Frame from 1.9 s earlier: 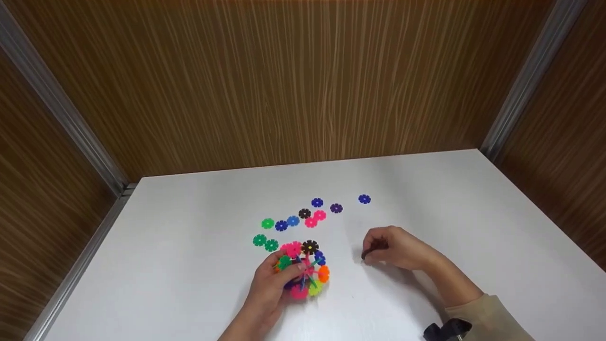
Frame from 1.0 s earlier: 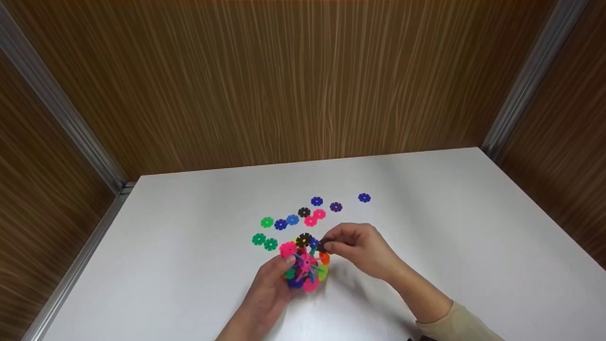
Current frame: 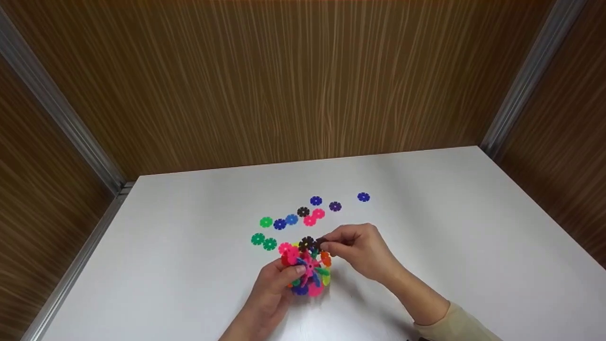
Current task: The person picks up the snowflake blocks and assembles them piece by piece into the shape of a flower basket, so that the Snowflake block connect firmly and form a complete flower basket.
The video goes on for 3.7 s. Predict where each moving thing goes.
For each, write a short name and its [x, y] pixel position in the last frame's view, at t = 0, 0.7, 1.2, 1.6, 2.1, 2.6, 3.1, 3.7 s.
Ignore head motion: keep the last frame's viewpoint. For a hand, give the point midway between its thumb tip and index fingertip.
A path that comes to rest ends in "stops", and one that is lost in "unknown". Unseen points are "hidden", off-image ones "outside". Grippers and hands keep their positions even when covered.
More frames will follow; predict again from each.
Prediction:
brown snowflake block: [320, 243] [315, 248] [312, 252] [311, 254] [312, 256] [313, 252] [312, 245] [310, 251]
left hand: [312, 254] [306, 252] [308, 257] [308, 259] [309, 261] [311, 257] [305, 253] [300, 245]
right hand: [325, 242] [322, 247] [321, 251] [319, 254] [320, 256] [321, 251] [351, 209] [368, 193]

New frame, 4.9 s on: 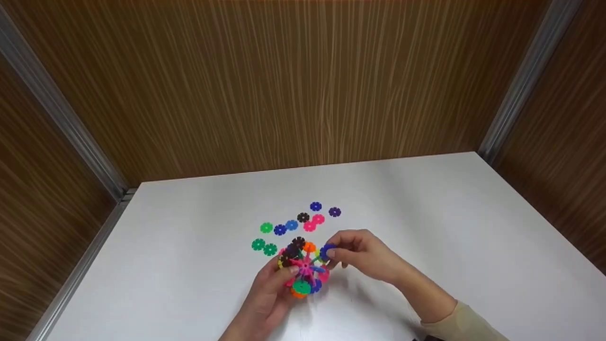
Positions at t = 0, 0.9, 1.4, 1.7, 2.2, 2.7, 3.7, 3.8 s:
multicolored snowflake block basket: [304, 268] [308, 279] [308, 278] [308, 277] [307, 278] [307, 280] [315, 285] [315, 284]
brown snowflake block: [298, 243] [302, 260] [302, 259] [301, 257] [302, 257] [303, 259] [306, 268] [304, 267]
dark blue snowflake block: [328, 252] [318, 254] [316, 254] [316, 253] [316, 253] [315, 258] stops

